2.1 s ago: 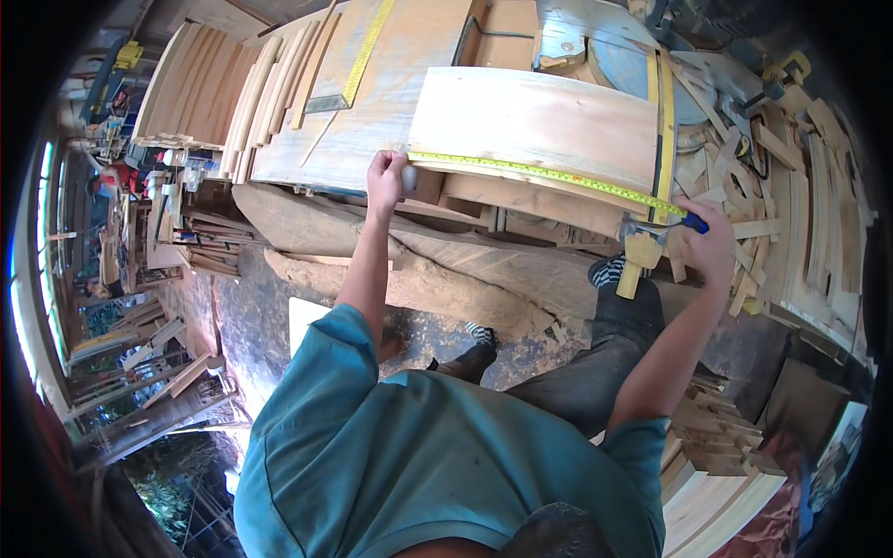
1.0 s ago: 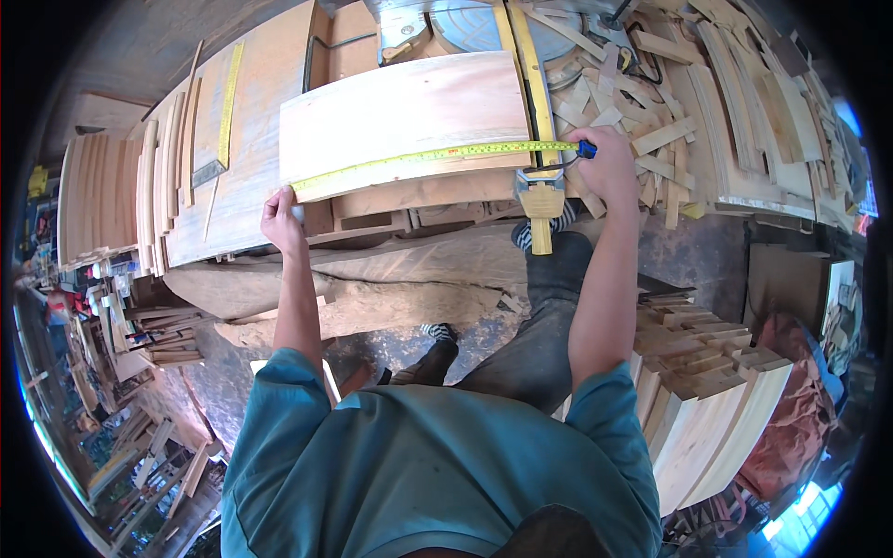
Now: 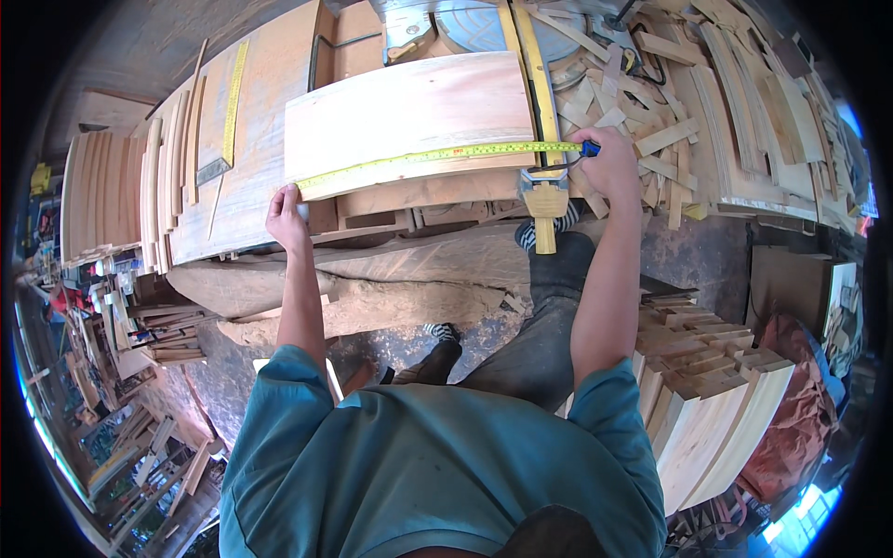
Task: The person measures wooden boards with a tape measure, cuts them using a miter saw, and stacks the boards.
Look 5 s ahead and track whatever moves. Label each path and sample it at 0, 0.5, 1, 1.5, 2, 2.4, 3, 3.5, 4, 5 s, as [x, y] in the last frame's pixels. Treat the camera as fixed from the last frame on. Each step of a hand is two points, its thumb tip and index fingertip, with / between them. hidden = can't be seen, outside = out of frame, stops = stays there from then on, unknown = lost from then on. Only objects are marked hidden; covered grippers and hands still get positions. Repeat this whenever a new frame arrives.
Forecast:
blue tape measure: [589, 148] [583, 159] [429, 198] [454, 176] [447, 171] stops
pale wooden board: [409, 123] [409, 123] [410, 118] [407, 116] [419, 67] [417, 55] stops
left hand: [289, 186]/[292, 185] [286, 189]/[286, 189] [346, 206]/[321, 159] [350, 181]/[374, 134] [354, 116]/[382, 77] [361, 114]/[370, 69] [324, 126]/[286, 116] stops
right hand: [588, 159]/[579, 139] [576, 172]/[568, 147] [424, 214]/[426, 195] [433, 182]/[454, 166] [447, 109]/[460, 98] [525, 97]/[549, 78] [522, 93]/[532, 87] stops

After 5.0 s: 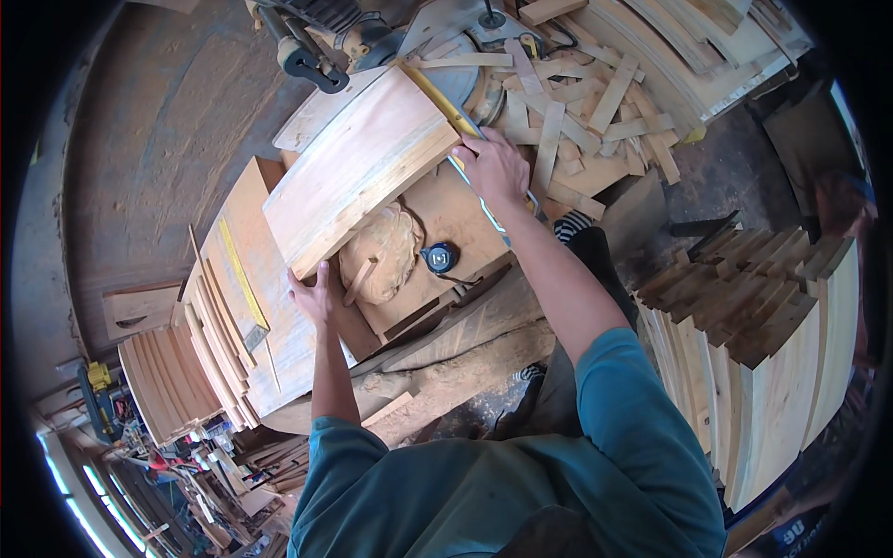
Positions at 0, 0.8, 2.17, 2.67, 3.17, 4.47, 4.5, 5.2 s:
miter saw head: [321, 31] [321, 31] [321, 31] [321, 31] [321, 31] [436, 132] [432, 133] [429, 144]
left hand: [323, 263]/[290, 268] [337, 259]/[286, 258] [412, 192]/[365, 139] [414, 192]/[365, 134] [412, 181]/[364, 137] [396, 199]/[356, 143] stops
right hand: [457, 150]/[465, 138] [485, 112]/[494, 91] unknown

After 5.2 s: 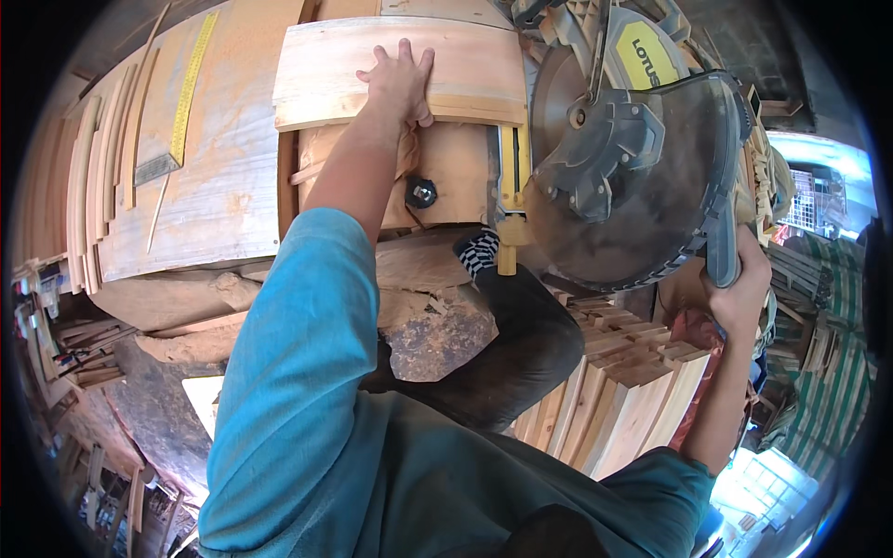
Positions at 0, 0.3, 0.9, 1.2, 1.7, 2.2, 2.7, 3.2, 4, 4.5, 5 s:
miter saw head: [635, 165] [626, 166] [618, 165] [613, 168] [604, 167] [603, 154] [601, 136] [594, 109] [590, 54] [632, 41] outside
left hand: [418, 118]/[429, 49] [418, 117]/[429, 48] [418, 118]/[430, 49] [418, 118]/[431, 49] [420, 120]/[431, 50] [421, 121]/[431, 51] [422, 121]/[432, 51] [421, 121]/[432, 52] [420, 119]/[432, 50] [422, 115]/[424, 55] [381, 91]/[386, 92]
right hand: [715, 265]/[726, 252] [698, 267]/[713, 257] [680, 268]/[694, 254] [664, 268]/[682, 251] [645, 266]/[664, 247] [637, 258]/[658, 242] [642, 238]/[661, 219] [646, 207]/[662, 188] [642, 132]/[658, 122] [746, 65]/[765, 48] unknown

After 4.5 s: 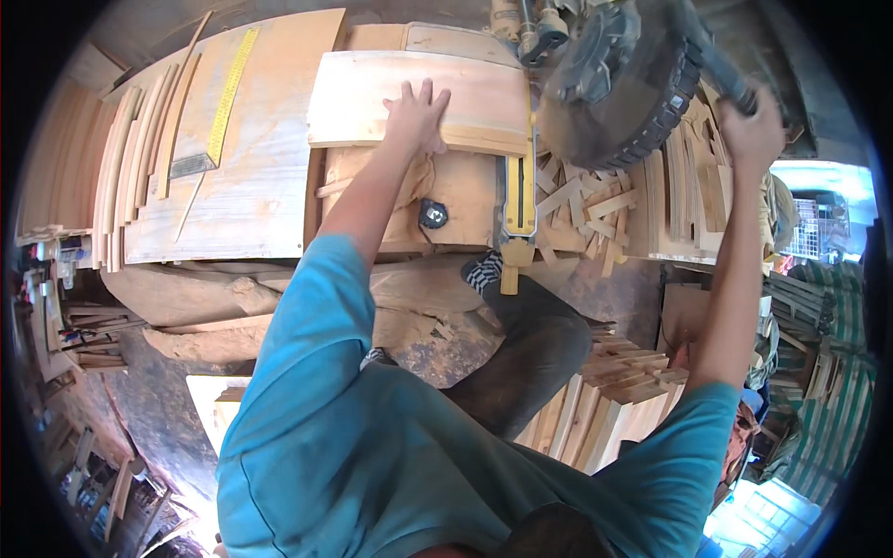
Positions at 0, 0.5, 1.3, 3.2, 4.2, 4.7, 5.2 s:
pale wooden board: [421, 100] [419, 99] [242, 444] [258, 440] [238, 424] stops
knotty pinkish wooden board: hidden hidden hidden hidden [604, 473] [607, 438] [609, 444]
miter saw head: [624, 77] [650, 5] outside stops
left hand: [438, 144]/[442, 89] [402, 119]/[407, 121] [262, 449]/[264, 440] [289, 426]/[293, 428] [317, 391]/[322, 387] [424, 316]/[425, 316] [624, 371]/[628, 345]

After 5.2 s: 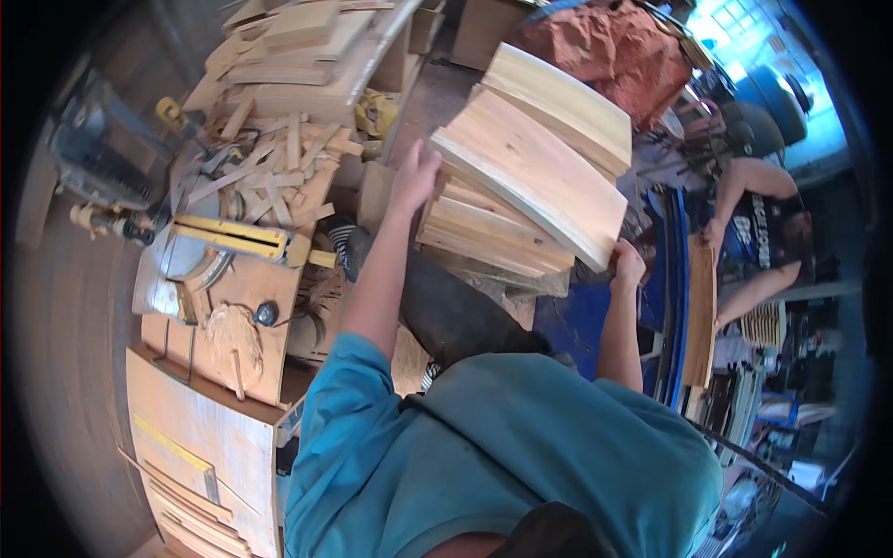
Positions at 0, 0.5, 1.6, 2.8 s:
knotty pinkish wooden board: [533, 174] [538, 179] [236, 330] [240, 327]
left hand: [436, 152]/[418, 140] [448, 148]/[441, 147] [252, 425]/[246, 415] [336, 386]/[332, 379]
right hand: [619, 241]/[615, 236] [620, 231]/[611, 227] [263, 246]/[265, 224] [276, 329]/[272, 313]

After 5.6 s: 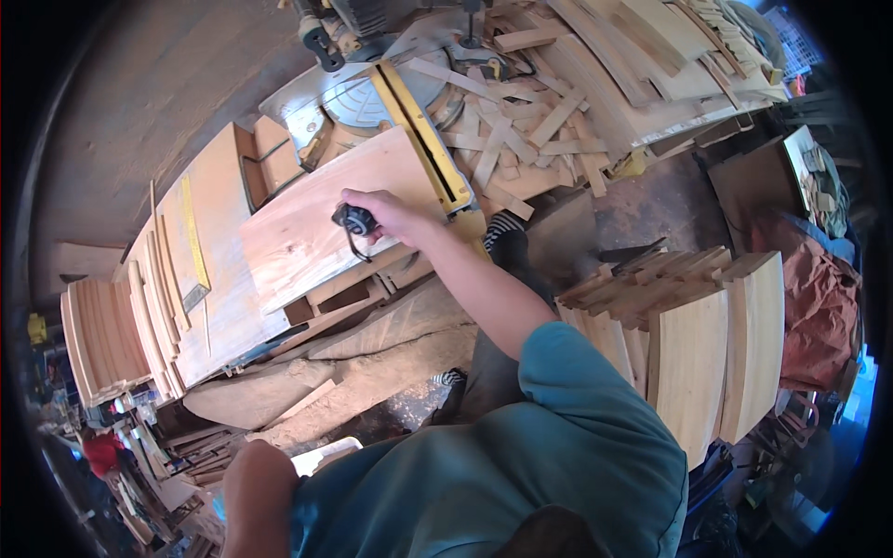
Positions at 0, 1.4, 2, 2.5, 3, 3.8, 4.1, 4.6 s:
blue tape measure: [354, 219] [359, 241] [478, 138] [456, 117] [449, 115] [448, 131] [420, 228] [375, 277]
right hand: [344, 194]/[337, 216] [352, 257]/[338, 233] [475, 140]/[467, 131] [450, 118]/[447, 113] [444, 117]/[443, 113] [443, 139]/[438, 132] [423, 241]/[407, 219] [374, 286]/[374, 270]

